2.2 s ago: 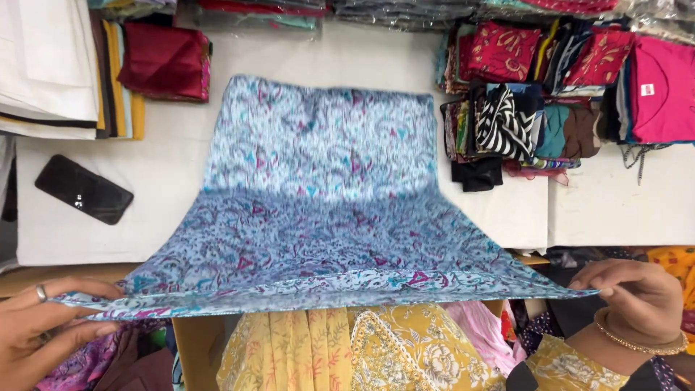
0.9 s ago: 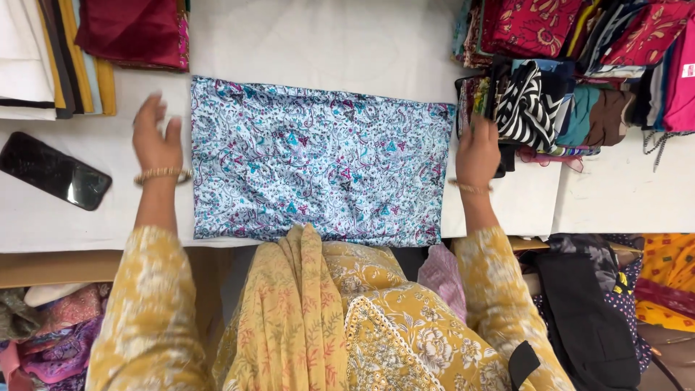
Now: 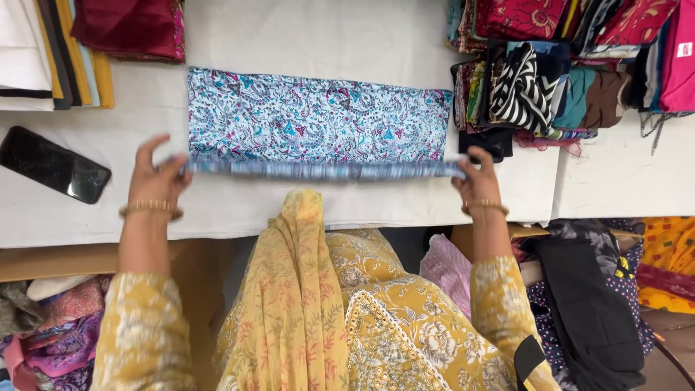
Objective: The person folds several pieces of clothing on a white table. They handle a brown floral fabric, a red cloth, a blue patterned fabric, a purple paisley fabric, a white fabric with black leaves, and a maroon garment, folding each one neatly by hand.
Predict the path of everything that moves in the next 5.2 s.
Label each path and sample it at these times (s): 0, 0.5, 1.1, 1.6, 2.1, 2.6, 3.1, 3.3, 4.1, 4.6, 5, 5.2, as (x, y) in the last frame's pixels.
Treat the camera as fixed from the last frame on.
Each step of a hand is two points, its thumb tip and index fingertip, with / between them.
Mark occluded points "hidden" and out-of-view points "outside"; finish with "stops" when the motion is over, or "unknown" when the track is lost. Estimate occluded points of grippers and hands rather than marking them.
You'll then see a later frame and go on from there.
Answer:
blue patterned fabric: (319, 128) (321, 105) (325, 129) (319, 122) (313, 133) (320, 134) (320, 135) (320, 131) (320, 128) (342, 129) (294, 126) (292, 123)
left hand: (184, 159)/(165, 139) (192, 115)/(180, 100) (210, 107)/(218, 99) (201, 145)/(202, 146) (210, 179)/(213, 158) (217, 188)/(218, 168) (214, 161)/(209, 161) (273, 130)/(264, 104) (231, 142)/(207, 119) (226, 145)/(209, 134) (228, 145)/(210, 121) (219, 139)/(211, 122)
right hand: (462, 161)/(469, 150) (459, 126)/(465, 119) (431, 123)/(431, 108) (443, 144)/(432, 145) (413, 75)/(424, 45) (453, 147)/(453, 143) (461, 147)/(451, 140) (387, 119)/(386, 94) (438, 129)/(463, 124) (453, 135)/(465, 126) (331, 121)/(338, 107) (251, 144)/(255, 122)

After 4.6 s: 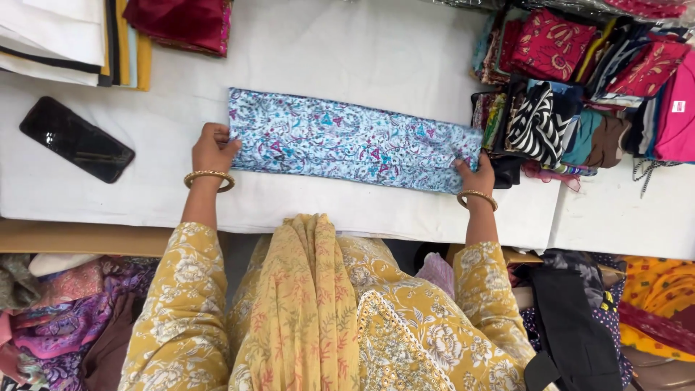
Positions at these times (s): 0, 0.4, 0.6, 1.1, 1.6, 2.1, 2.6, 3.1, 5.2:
blue patterned fabric: (353, 141) (305, 134) (301, 131) (296, 137) (341, 150) (320, 141) (316, 146) outside outside
purple paisley fabric: (74, 315) (74, 315) (74, 315) (74, 315) (74, 315) (74, 315) (74, 315) hidden (58, 301)
pink cloth: (11, 331) (11, 331) (11, 331) (11, 331) (11, 331) (11, 331) (11, 331) hidden outside
left hand: (238, 144)/(224, 131) (241, 144)/(227, 118) (234, 137)/(228, 120) (255, 144)/(230, 111) (303, 168)/(291, 125) (291, 151)/(277, 123) (308, 165)/(303, 126) (169, 23)/outside (26, 320)/(7, 332)
right hand: (458, 160)/(470, 153) (346, 132)/(354, 120) (267, 145)/(273, 125) (360, 147)/(374, 140) (389, 154)/(400, 146) (379, 141)/(380, 134) (367, 142)/(371, 132) (355, 147)/(368, 126) (360, 133)/(369, 112)

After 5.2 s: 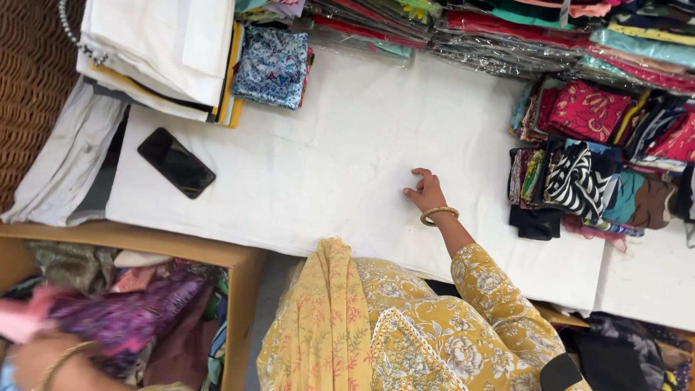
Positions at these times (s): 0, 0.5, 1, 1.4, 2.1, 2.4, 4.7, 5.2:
purple paisley fabric: (130, 313) (249, 214) (366, 158) (395, 189) (378, 189) (350, 191) (479, 166) (471, 161)
pink cloth: (24, 317) (123, 279) stops
left hand: (92, 331)/(74, 341) (334, 226)/(350, 200) (325, 200)/(323, 168) (336, 251)/(336, 242) (279, 169)/(279, 158) (226, 210)/(222, 197) (161, 41)/(158, 24) (190, 25)/(165, 11)
right hand: (404, 191)/(414, 173) (406, 181)/(393, 174) (441, 187)/(448, 173) (487, 212)/(486, 202) (476, 184)/(483, 168) (497, 217)/(499, 205) unknown

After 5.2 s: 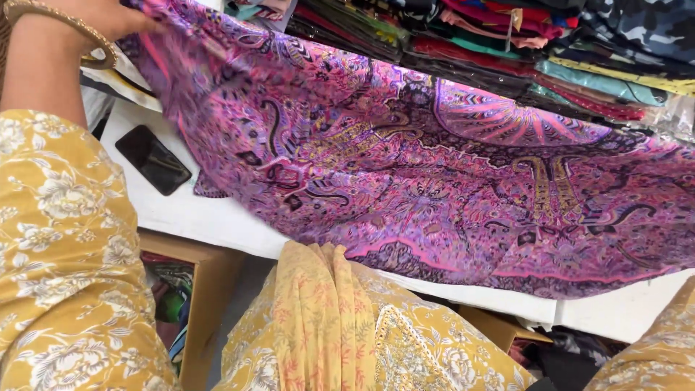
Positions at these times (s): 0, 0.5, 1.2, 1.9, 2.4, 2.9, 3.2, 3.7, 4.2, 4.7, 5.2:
purple paisley fabric: (418, 168) (404, 181) (382, 174) (385, 217) (443, 156) (457, 73) (380, 111) (360, 170) (340, 198) (334, 187) (333, 184)
left hand: (157, 22)/(132, 6) (225, 32)/(207, 25) (386, 200)/(393, 192) (312, 188)/(320, 176) (293, 49)/(284, 41) outside (187, 104)/(193, 78) (205, 222)/(198, 214) (212, 221)/(213, 216) (248, 144)/(245, 132) (267, 121)/(274, 104)

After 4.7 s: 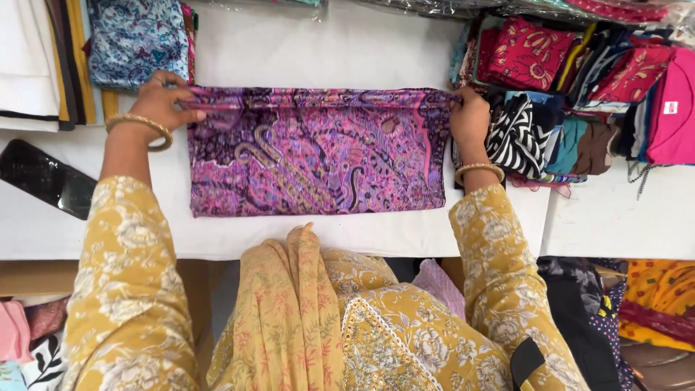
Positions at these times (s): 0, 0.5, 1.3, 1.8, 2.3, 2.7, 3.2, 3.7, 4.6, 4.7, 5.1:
purple paisley fabric: (319, 152) (317, 148) (344, 99) (328, 175) (330, 172) (330, 171) (329, 178) (336, 180) (354, 169) (356, 169) (302, 168)
left hand: (203, 119)/(196, 103) (218, 84)/(221, 58) (156, 103)/(164, 103) (226, 212)/(230, 207) (215, 183)/(205, 156) (217, 178)/(201, 148) (314, 198)/(311, 168) (275, 173)/(261, 144) (240, 173)/(232, 172) (246, 174)/(235, 173) (247, 168)/(238, 168)
right hand: (454, 102)/(455, 94) (424, 106)/(426, 69) (507, 129)/(510, 114) (442, 219)/(435, 213) (451, 189)/(453, 176) (448, 176)/(459, 159) (362, 186)/(380, 158) (433, 173)/(445, 150) (466, 186)/(472, 176) (465, 185)/(470, 175) (303, 172)/(316, 159)

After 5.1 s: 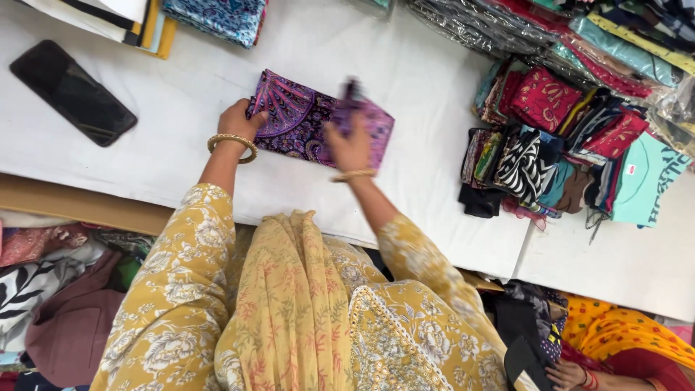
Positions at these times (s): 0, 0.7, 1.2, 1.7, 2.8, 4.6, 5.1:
purple paisley fabric: (323, 125) (329, 130) (349, 150) (315, 144) outside outside outside
pink cloth: (108, 222) (108, 222) (108, 222) (108, 222) (108, 222) outside outside
white fabric with black leaves: (30, 285) (30, 285) (30, 285) (30, 285) hidden outside (30, 199)
left hand: (266, 113)/(255, 112) (284, 126)/(267, 111) (353, 168)/(359, 134) (273, 135)/(271, 125) outside outside (16, 236)/outside
right hand: (327, 125)/(340, 117) (381, 148)/(387, 146) (398, 158)/(403, 160) (302, 140)/(308, 136) (318, 149)/(328, 123) (323, 146)/(331, 116) (340, 136)/(339, 127)

